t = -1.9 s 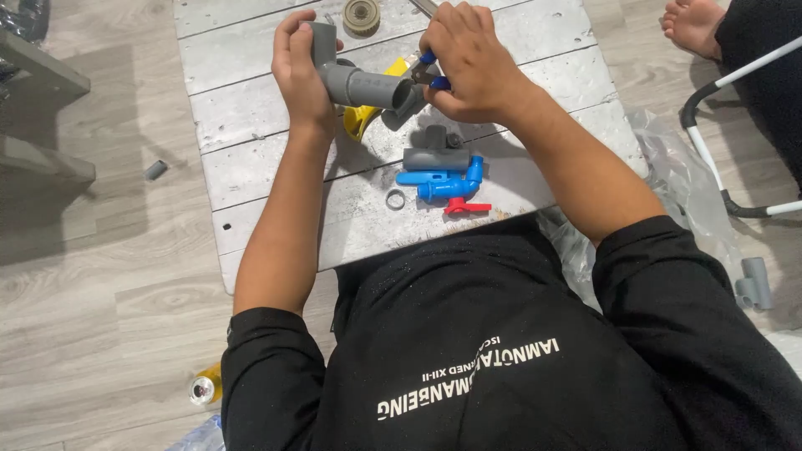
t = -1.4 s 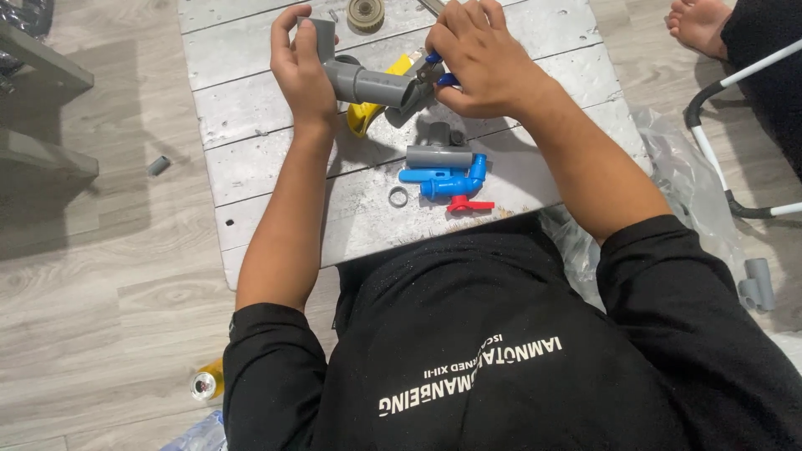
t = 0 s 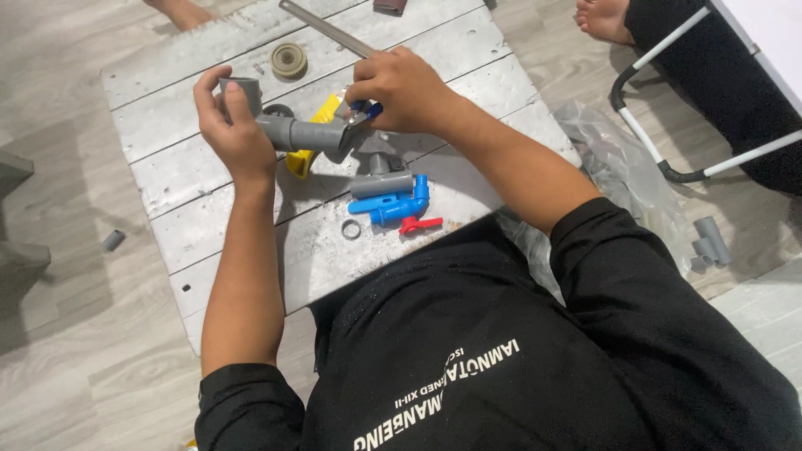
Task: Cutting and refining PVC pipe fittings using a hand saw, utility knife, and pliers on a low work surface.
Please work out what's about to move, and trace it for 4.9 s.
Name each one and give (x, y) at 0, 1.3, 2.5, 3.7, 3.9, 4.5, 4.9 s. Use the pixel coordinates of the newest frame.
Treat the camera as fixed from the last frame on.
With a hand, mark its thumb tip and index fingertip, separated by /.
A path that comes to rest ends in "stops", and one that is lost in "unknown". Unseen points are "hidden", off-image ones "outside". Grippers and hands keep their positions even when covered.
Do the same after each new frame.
left hand: (235, 92)/(233, 69) (230, 94)/(228, 72) (228, 94)/(228, 72) (221, 92)/(218, 68) (221, 97)/(214, 65) (219, 107)/(204, 66) (226, 106)/(213, 67)
right hand: (352, 115)/(359, 104) (368, 121)/(367, 103) (360, 115)/(355, 89) (362, 118)/(364, 115) (361, 121)/(367, 116) (364, 127)/(367, 120) (369, 127)/(368, 123)

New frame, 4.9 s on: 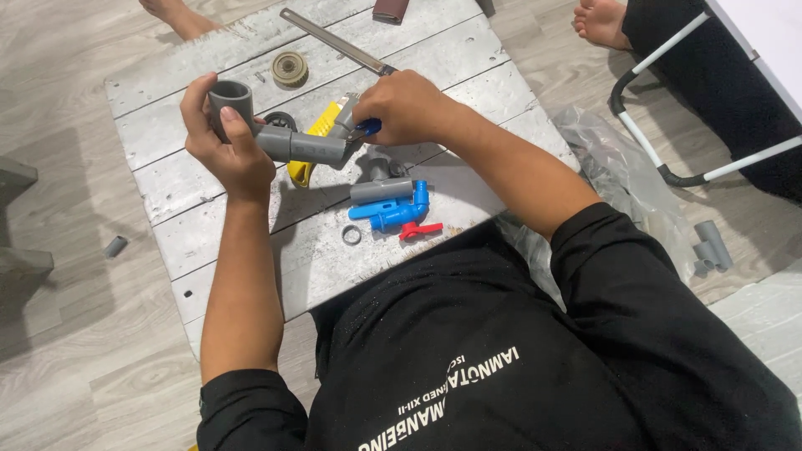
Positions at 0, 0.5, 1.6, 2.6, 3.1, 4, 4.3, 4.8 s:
blue-handled cutting pliers: (362, 129) (360, 126) (351, 114) (356, 111) (359, 119) (361, 131) stops
left hand: (229, 112)/(216, 73) (230, 106)/(224, 71) (215, 104)/(208, 75) (224, 103)/(212, 75) (223, 103)/(214, 75) (210, 110)/(205, 71) (215, 106)/(209, 72) (227, 103)/(224, 73)
right hand: (370, 131)/(369, 127) (357, 120)/(366, 118) (343, 117)/(347, 105) (355, 111)/(351, 96) (340, 116)/(357, 103) (345, 128)/(362, 125) stops

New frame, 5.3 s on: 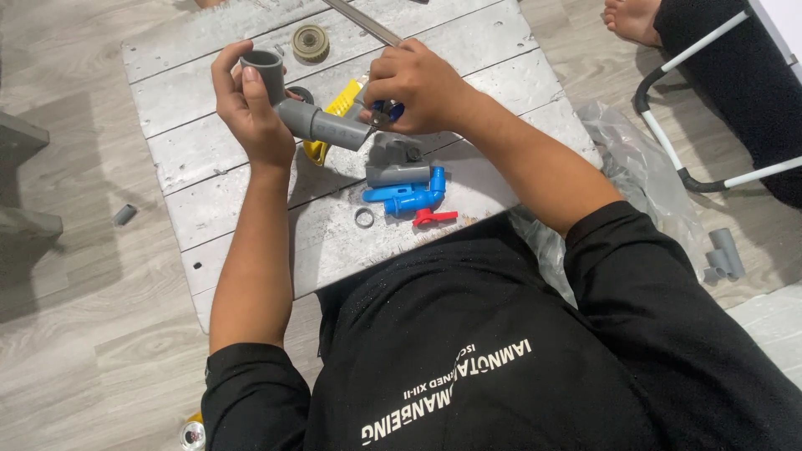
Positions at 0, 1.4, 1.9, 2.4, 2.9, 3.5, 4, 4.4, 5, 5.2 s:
gray PVC elbow with inserted pipe: (301, 119) (271, 107) (280, 110) (289, 112) stops
blue-handled cutting pliers: (383, 113) (372, 99) (378, 91) (375, 92) (377, 96) (377, 95) (378, 97) stops
left hand: (252, 74)/(251, 42) (213, 67)/(214, 43) (225, 70)/(227, 44) (233, 68)/(236, 46) (235, 70)/(237, 46) (237, 71)/(237, 45) (239, 71)/(238, 46) stops
right hand: (363, 113)/(380, 105) (369, 114)/(371, 86) (377, 98)/(376, 75) (373, 96)/(377, 72) (378, 100)/(380, 81) (378, 104)/(380, 82) (378, 105)/(378, 84) stops

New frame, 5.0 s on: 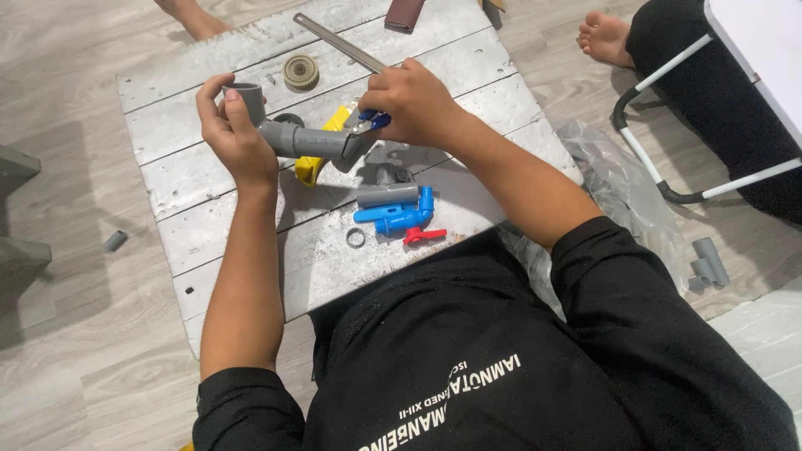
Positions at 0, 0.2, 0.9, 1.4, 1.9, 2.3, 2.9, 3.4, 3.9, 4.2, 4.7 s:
right hand: (369, 131)/(369, 109) (368, 128)/(367, 112) (373, 120)/(360, 101) (372, 116)/(366, 99) (369, 118)/(371, 104) (366, 117)/(371, 90) (365, 126)/(372, 101) (368, 126)/(385, 119) (374, 122)/(389, 118) (373, 115)/(394, 119) (364, 109)/(390, 121)

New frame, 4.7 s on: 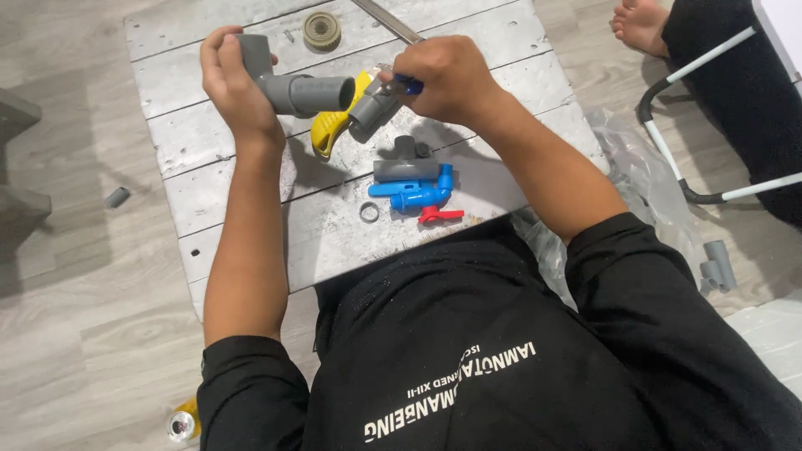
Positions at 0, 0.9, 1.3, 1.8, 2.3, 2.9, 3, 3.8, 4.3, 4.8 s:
blue-handled cutting pliers: (401, 84) (387, 79) (386, 78) (386, 76) (384, 73) (388, 64) (387, 68) (386, 72) (384, 82) (382, 88)
right hand: (387, 73)/(414, 88) (380, 86)/(393, 54) (400, 90)/(395, 53) (374, 91)/(381, 60) (371, 86)/(378, 47) (375, 75)/(397, 43) (374, 83)/(395, 50) (385, 88)/(389, 54) (381, 93)/(388, 66) (384, 94)/(395, 83)

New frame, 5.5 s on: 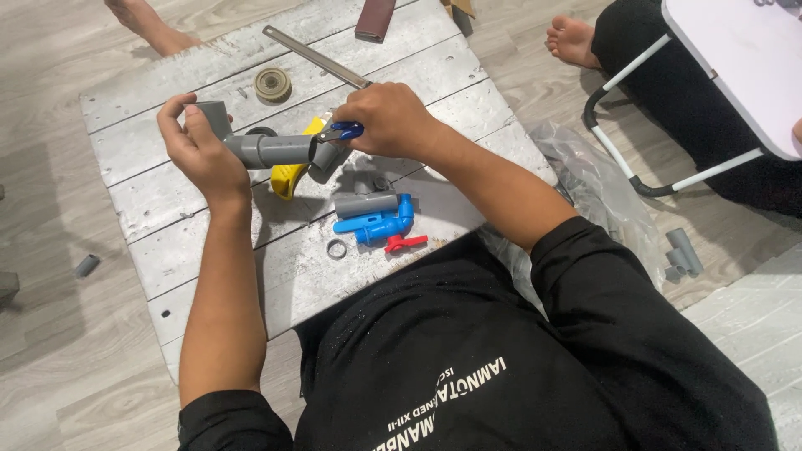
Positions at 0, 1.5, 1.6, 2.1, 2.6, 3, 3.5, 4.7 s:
gray PVC elbow with inserted pipe: (251, 150) (249, 147) (253, 141) (248, 150) (221, 159) (240, 153) (258, 148) (271, 142)
blue-handled cutting pliers: (338, 132) (337, 124) (340, 115) (336, 126) (680, 59) (709, 35) (394, 100) (401, 79)
left hand: (192, 112)/(195, 92) (192, 110)/(197, 91) (194, 104)/(199, 86) (191, 114)/(196, 98) (181, 129)/(192, 118) (230, 149)/(224, 125) (240, 113)/(242, 109) (230, 99)/(227, 91)
right hand: (342, 134)/(344, 123) (345, 123)/(338, 110) (354, 113)/(340, 102) (346, 125)/(337, 115) (650, 64)/(670, 72) (693, 25)/(688, 26) (386, 113)/(381, 79) (388, 98)/(394, 76)

